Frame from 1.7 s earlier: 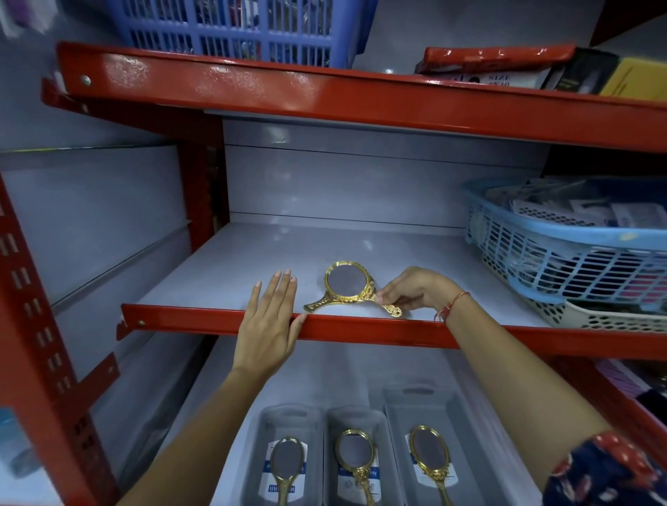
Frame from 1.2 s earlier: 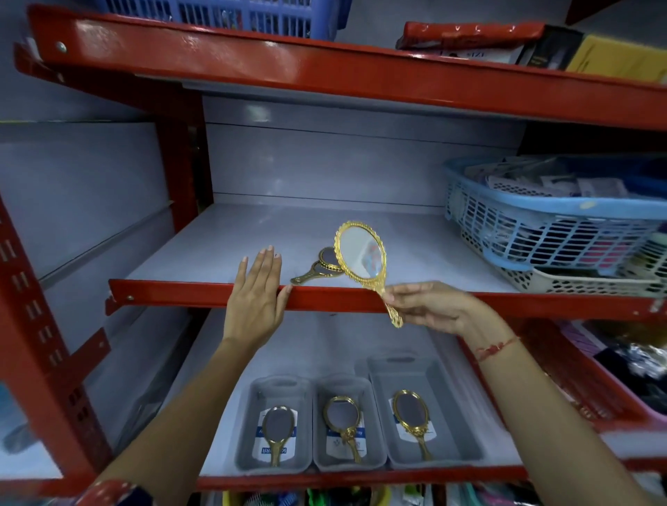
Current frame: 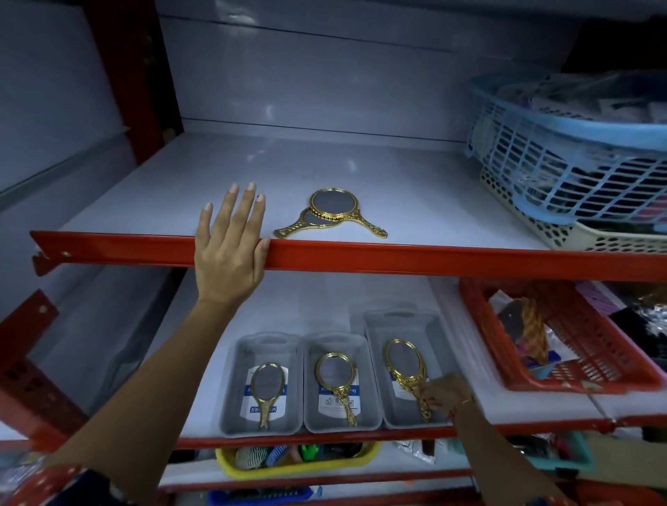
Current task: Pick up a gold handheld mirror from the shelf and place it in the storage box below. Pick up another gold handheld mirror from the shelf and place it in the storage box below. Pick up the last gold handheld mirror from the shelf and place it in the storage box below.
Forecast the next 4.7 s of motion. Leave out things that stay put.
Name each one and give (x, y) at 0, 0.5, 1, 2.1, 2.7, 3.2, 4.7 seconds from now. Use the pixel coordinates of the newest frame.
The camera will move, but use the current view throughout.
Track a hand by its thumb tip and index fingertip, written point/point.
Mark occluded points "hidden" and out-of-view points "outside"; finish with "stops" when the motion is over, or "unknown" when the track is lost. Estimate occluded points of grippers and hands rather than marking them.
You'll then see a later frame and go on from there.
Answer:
round gold hand mirror: (340, 208) (340, 208) (340, 208) (340, 277) (332, 364) (331, 377) (328, 376)

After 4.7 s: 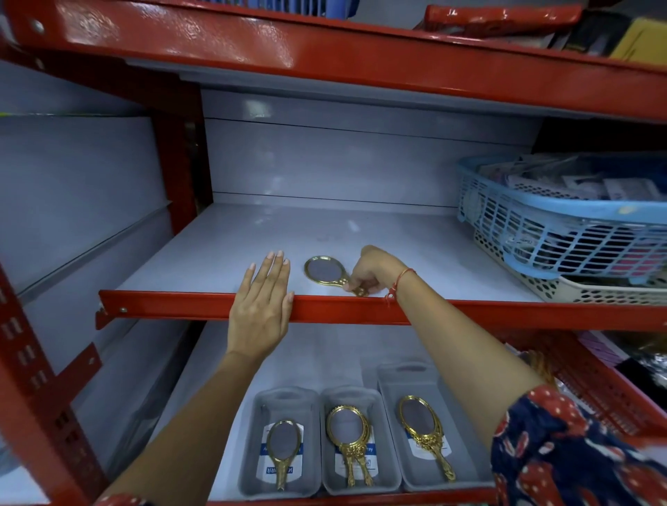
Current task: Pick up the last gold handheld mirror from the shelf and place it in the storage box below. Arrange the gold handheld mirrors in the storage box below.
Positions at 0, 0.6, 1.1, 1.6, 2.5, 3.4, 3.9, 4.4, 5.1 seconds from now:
small oval gold hand mirror: (329, 272) (341, 282) (312, 409) (281, 444) stops
left hand: (286, 285)/(279, 259) (286, 288)/(280, 264) (281, 375)/(273, 340) (253, 411)/(272, 440) (256, 413)/(271, 445) (332, 413)/(347, 435) (337, 414)/(357, 439) (333, 407)/(350, 437) (408, 413)/(421, 433)
right hand: (346, 291)/(355, 287) (353, 323)/(347, 312) (320, 446)/(324, 438) (295, 457)/(294, 458) (293, 458)/(290, 462) (363, 439)/(361, 445) (358, 438)/(355, 449) (368, 441)/(364, 450) (445, 443)/(441, 449)

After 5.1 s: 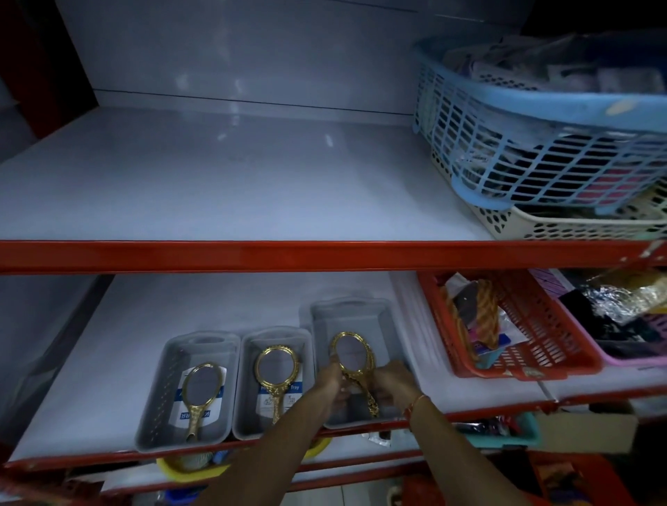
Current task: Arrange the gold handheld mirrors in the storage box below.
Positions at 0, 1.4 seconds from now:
left hand: (336, 353)/(350, 370) (327, 361)/(340, 388)
right hand: (372, 379)/(367, 386) (354, 376)/(355, 380)

